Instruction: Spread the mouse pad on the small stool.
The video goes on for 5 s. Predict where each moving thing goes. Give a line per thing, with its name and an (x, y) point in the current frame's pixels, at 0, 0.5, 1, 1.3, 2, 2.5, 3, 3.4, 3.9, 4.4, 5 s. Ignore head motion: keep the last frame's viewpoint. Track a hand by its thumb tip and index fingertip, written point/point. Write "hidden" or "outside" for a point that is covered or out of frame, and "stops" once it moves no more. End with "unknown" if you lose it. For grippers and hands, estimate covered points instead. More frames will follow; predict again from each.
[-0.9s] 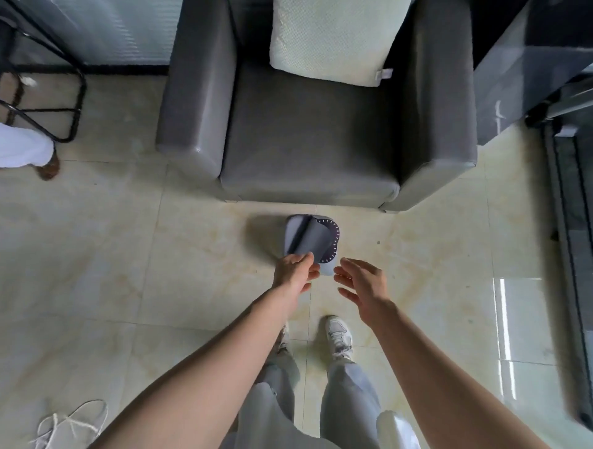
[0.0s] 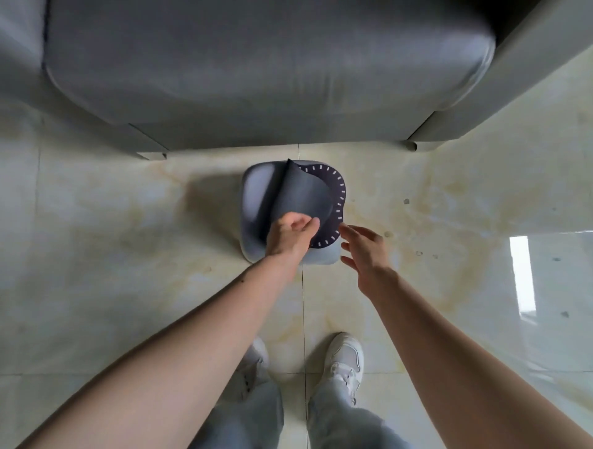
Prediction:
black Hello Kitty mouse pad: (309, 204) (310, 223) (306, 229) (305, 226) (294, 224) (280, 214) (289, 216) (290, 213) (290, 210) (291, 208) (292, 205)
left hand: (318, 220)/(314, 221) (324, 207)/(314, 199) (335, 209)/(316, 189) (325, 201)/(315, 201) (284, 182)/(273, 182) (240, 171)/(218, 160) (253, 182)/(228, 169) (254, 181)/(229, 170) (251, 178)/(228, 163) (282, 164)/(263, 148) (267, 159)/(271, 165)
right hand: (339, 226)/(336, 230) (332, 203)/(336, 211) (335, 196)/(333, 206) (334, 195)/(329, 200) (313, 210)/(320, 199) (321, 197)/(325, 191) (332, 199)/(347, 190) (331, 199)/(353, 189) (330, 190)/(357, 178) (300, 169)/(334, 148) (312, 158)/(322, 160)

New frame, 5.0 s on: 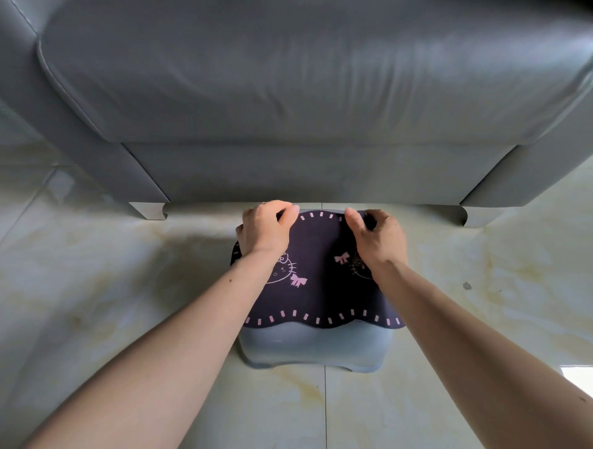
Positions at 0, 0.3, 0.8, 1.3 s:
left hand: (289, 205)/(294, 214) (270, 210)/(274, 200) (274, 248)/(253, 217) (305, 273)/(275, 239)
right hand: (349, 206)/(357, 216) (371, 211)/(366, 217) (362, 244)/(396, 226) (322, 274)/(379, 245)

